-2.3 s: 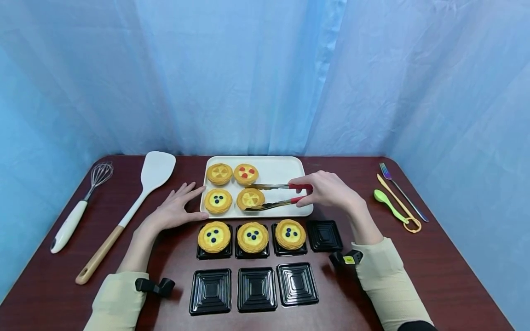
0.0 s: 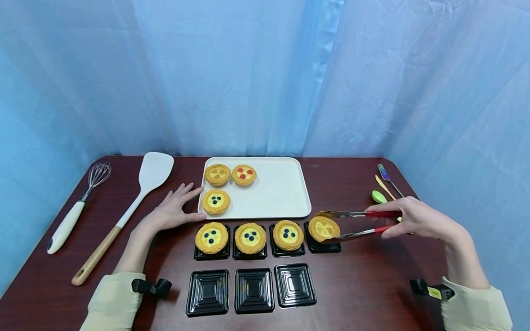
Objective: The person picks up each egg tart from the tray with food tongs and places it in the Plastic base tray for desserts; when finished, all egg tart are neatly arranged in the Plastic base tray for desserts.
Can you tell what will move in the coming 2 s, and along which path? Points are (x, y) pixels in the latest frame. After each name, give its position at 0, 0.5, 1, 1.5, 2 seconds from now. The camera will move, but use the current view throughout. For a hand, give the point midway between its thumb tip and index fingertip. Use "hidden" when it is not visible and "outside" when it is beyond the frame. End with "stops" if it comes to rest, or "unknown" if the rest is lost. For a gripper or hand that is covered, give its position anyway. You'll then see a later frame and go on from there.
metal tongs with red handles: (366, 223) (366, 223) (366, 223) (366, 223) (364, 209)
right hand: (376, 223) (375, 223) (375, 224) (376, 224) (373, 209)

